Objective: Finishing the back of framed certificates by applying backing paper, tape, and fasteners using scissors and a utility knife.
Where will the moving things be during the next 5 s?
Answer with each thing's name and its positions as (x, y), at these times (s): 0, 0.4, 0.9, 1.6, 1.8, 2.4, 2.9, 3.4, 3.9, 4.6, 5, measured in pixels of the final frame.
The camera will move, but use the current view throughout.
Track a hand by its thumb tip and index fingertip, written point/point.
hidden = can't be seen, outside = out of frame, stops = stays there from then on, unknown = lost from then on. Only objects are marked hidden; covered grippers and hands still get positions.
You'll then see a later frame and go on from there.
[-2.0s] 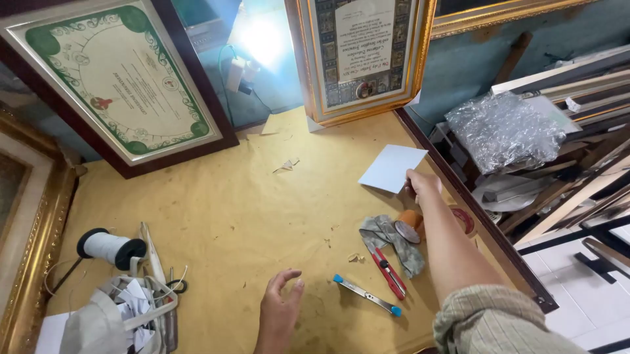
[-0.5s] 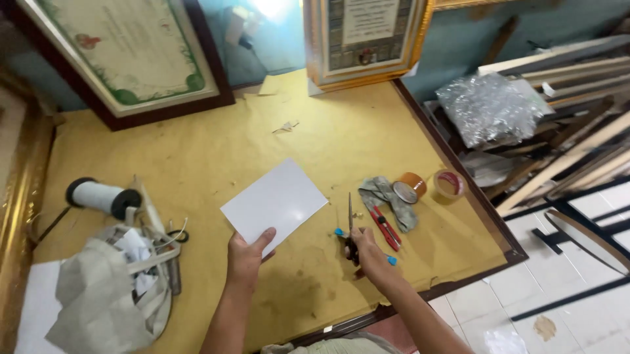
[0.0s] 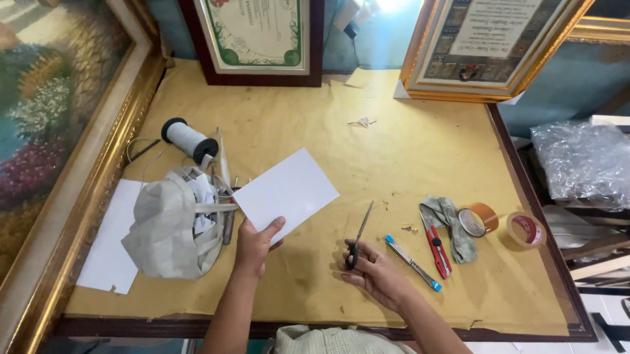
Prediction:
small white paper sheet: (286, 195) (313, 198) (320, 198) (328, 208) (330, 210) (313, 198) (337, 214) (298, 193) (322, 195) (328, 203) (332, 207)
black-handled scissors: (357, 242) (344, 240) (349, 234) (353, 233) (355, 237) (359, 240) (362, 215) (353, 246) (342, 237) (341, 235) (345, 244)
left hand: (282, 218)/(272, 210) (301, 220)/(295, 210) (308, 219)/(302, 208) (315, 229)/(310, 217) (317, 231)/(310, 218) (301, 216)/(295, 206) (330, 234)/(318, 221) (306, 209)/(291, 205) (325, 213)/(317, 205) (328, 220)/(321, 212) (333, 224)/(327, 217)
right hand: (353, 255)/(347, 243) (342, 250)/(335, 239) (347, 244)/(339, 238) (350, 245)/(349, 248) (349, 246)/(352, 249) (361, 247)/(362, 255) (356, 222)/(357, 222) (344, 245)/(344, 246) (337, 243)/(338, 247) stops

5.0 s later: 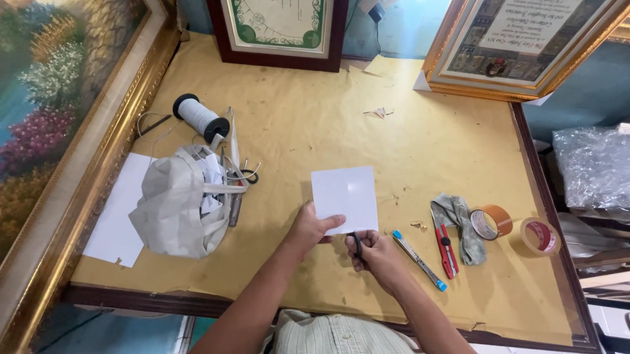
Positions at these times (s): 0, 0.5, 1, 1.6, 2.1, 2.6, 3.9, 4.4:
small white paper sheet: (345, 200) (332, 185) (351, 215) (321, 184) (330, 188) (337, 202) (350, 218) (360, 221)
black-handled scissors: (354, 238) (359, 233) (371, 218) (353, 234) (351, 232) (355, 228) (381, 209) (404, 222)
left hand: (344, 217)/(338, 209) (332, 205)/(325, 192) (363, 234)/(353, 221) (335, 202)/(322, 193) (342, 207)/(330, 198) (349, 224)/(340, 210) (360, 244)/(351, 228) (360, 237)/(344, 218)
right hand: (347, 239)/(350, 240) (357, 238)/(358, 248) (361, 223)/(362, 224) (344, 242)/(344, 235) (341, 243)/(340, 236) (345, 239)/(348, 244) (373, 215)/(373, 218) (392, 215)/(393, 217)

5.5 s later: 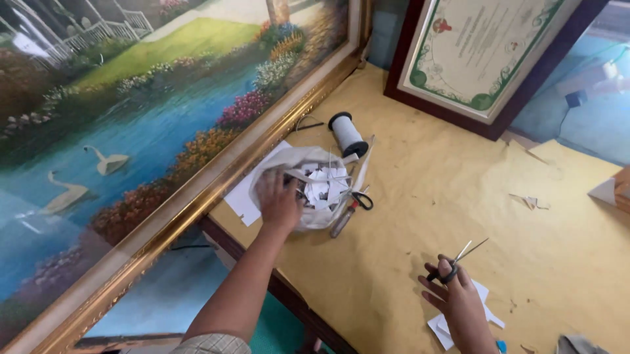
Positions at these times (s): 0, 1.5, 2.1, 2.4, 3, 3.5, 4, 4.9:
black-handled scissors: (454, 264) (377, 253) (440, 261) (461, 303) (496, 348) outside outside (465, 317)
large white paper sheet: (246, 195) (204, 175) (346, 251) (399, 274) (427, 290) (424, 291) (427, 294) (428, 250)
left hand: (303, 201)/(296, 178) (199, 148)/(200, 159) (312, 215)/(331, 238) (341, 210)/(343, 209) (412, 334)/(461, 307) (424, 325)/(480, 287) (422, 295)/(451, 256) (425, 228)/(411, 226)
right hand: (444, 261)/(437, 257) (369, 251)/(367, 253) (423, 268)/(428, 252) (449, 302)/(446, 293) (504, 347)/(490, 333) outside/(514, 346) outside/(502, 342) (452, 330)/(453, 315)

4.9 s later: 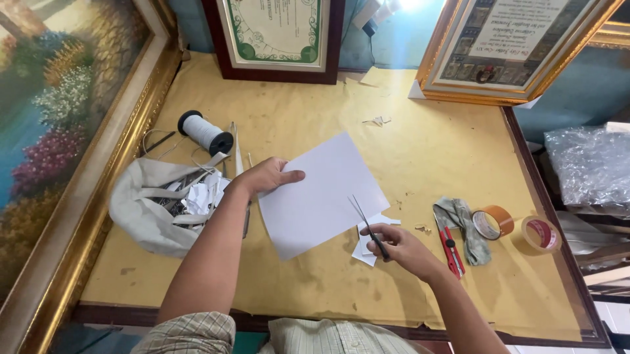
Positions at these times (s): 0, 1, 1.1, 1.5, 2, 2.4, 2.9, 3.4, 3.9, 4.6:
black-handled scissors: (370, 231) (377, 237) (377, 237) (377, 236) (382, 221) (380, 214) (371, 211) (375, 212) (396, 207) (397, 245)
large white paper sheet: (323, 196) (324, 206) (326, 210) (328, 212) (322, 194) (333, 218) (324, 234) (147, 171) (159, 174) (159, 174)
long white paper strip: hidden hidden hidden hidden hidden hidden hidden (364, 227) (364, 227) (363, 208)
left hand: (309, 179)/(299, 184) (311, 185)/(302, 189) (309, 189)/(298, 193) (320, 192)/(314, 190) (320, 175)/(320, 168) (335, 197)/(334, 188) (329, 210)/(329, 203) (124, 183)/(109, 183) (328, 216)/(330, 196) (339, 206)/(331, 211)
right hand: (366, 247)/(363, 235) (373, 254)/(368, 243) (374, 252)/(369, 242) (375, 250)/(371, 248) (380, 236)/(376, 228) (374, 227)/(370, 220) (361, 224)/(359, 217) (373, 218)/(365, 217) (388, 209)/(382, 210) (391, 252)/(382, 251)

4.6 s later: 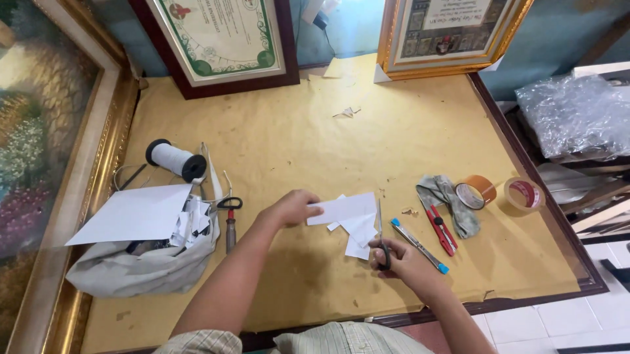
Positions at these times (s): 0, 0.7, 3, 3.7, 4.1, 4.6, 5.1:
black-handled scissors: (381, 239) (345, 235) hidden hidden hidden (381, 199) (386, 194)
dark-framed green certificate: (222, 34) (222, 34) outside outside (221, 43) (247, 72) (256, 67)
left hand: (319, 210)/(313, 216) (322, 215)/(330, 219) outside outside outside outside outside
right hand: (375, 248)/(369, 248) (348, 246)/(341, 246) unknown

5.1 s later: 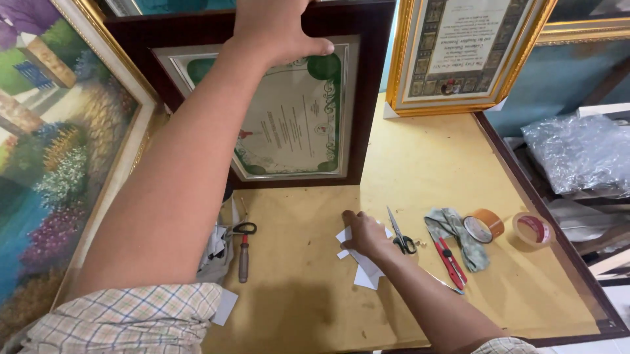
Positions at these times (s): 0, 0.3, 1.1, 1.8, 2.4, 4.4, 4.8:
dark-framed green certificate: (281, 113) (279, 114) (285, 120) (289, 117) (284, 119) (287, 127) (240, 180)
metal stapler with blue ends: (445, 283) (445, 283) hidden hidden hidden (432, 246) (434, 259)
long white paper strip: (356, 236) (357, 235) (449, 64) (381, 25) (366, 18) (378, 66) (381, 153)
left hand: (332, 47)/(310, 10) (334, 45)/(311, 8) outside (378, 27)/(350, 10) (371, 26)/(349, 3) (375, 64)/(363, 44) (375, 169)/(362, 160)
right hand: (344, 247)/(347, 220) (347, 243)/(347, 216) (436, 105)/(437, 97) (396, 68)/(410, 63) (367, 55)/(398, 18) (422, 244)/(427, 240) (440, 219)/(437, 227)

